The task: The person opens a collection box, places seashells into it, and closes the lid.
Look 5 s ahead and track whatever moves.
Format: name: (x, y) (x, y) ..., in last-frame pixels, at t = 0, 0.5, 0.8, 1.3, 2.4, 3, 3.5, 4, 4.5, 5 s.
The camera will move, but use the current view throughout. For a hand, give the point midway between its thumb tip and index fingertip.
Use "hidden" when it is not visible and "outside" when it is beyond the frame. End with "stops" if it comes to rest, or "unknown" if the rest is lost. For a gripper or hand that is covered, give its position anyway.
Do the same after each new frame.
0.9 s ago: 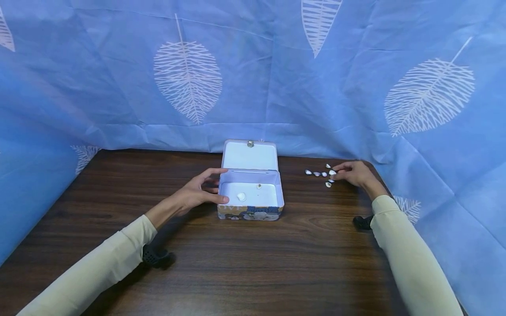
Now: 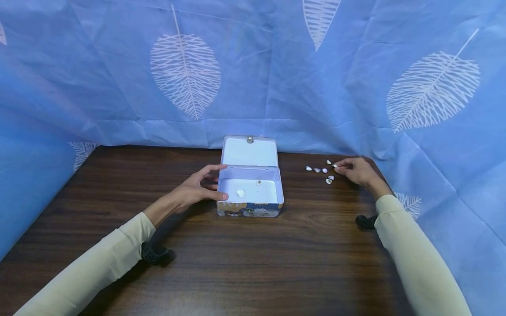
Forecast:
large white seashell: (335, 166) (338, 164) (337, 165) (330, 164) (294, 167) (274, 165) (261, 168) (256, 186) stops
right hand: (342, 167) (345, 164) (344, 165) (335, 165) (300, 168) (281, 166) (269, 170) (267, 171) (282, 171) (302, 171)

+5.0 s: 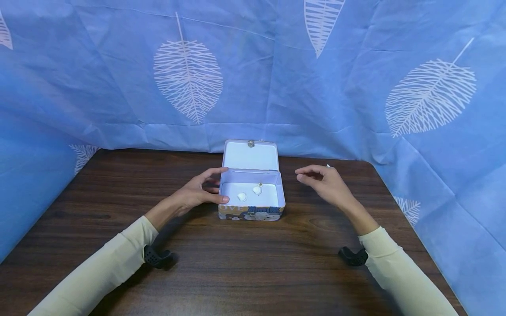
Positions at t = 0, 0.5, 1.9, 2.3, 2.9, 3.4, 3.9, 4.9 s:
small white seashell: (331, 181) (331, 181) (331, 181) (332, 181) (331, 180) (333, 180) (332, 177) (312, 174)
right hand: (302, 174) (321, 172) (339, 181) (337, 180) (337, 180) (339, 180) (337, 177) (318, 176)

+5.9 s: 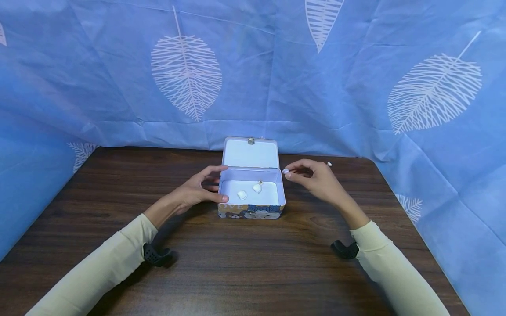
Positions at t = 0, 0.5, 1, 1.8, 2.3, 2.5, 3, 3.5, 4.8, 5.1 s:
small white seashell: (285, 171) (278, 171) (270, 172) (264, 195) stops
right hand: (292, 172) (284, 172) (276, 173) (286, 174) (306, 176) (313, 175) (326, 177) (334, 178) (335, 184) (335, 185)

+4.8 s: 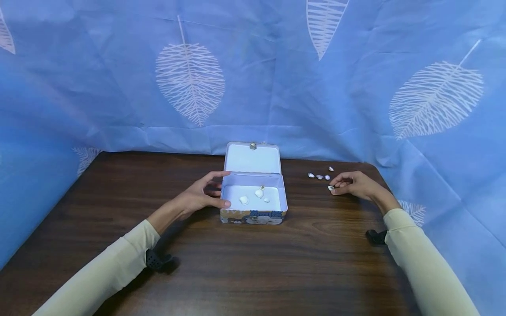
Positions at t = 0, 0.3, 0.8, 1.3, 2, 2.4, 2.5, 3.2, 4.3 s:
white seashell with dark edge: (330, 188) (331, 188) (330, 187) (323, 188) (299, 180) (289, 174) (287, 173) (261, 178) (248, 188)
right hand: (336, 188) (337, 190) (337, 189) (329, 190) (306, 182) (296, 175) (294, 175) (268, 179) (274, 178)

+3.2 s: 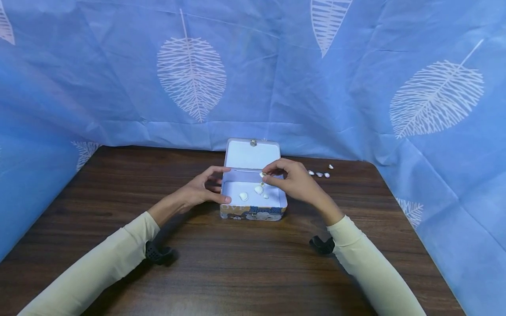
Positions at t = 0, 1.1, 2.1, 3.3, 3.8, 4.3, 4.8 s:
white seashell with dark edge: (262, 175) (248, 185) stops
right hand: (269, 176) (274, 175) (320, 166) (335, 171) (332, 175) stops

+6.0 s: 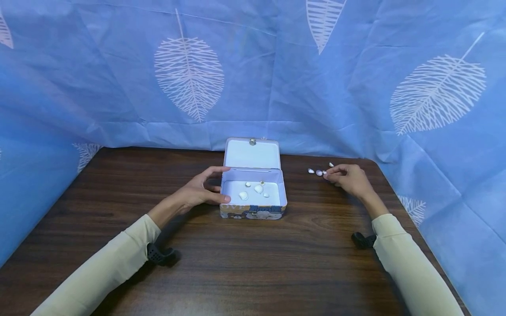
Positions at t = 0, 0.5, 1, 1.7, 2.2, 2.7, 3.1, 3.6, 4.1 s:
small white and purple seashell: (324, 173) (313, 171) (298, 166) (274, 166) (261, 171) (246, 188) stops
right hand: (330, 175) (319, 173) (304, 169) (281, 169) (267, 173) (273, 173) (285, 171) (303, 170) (316, 167)

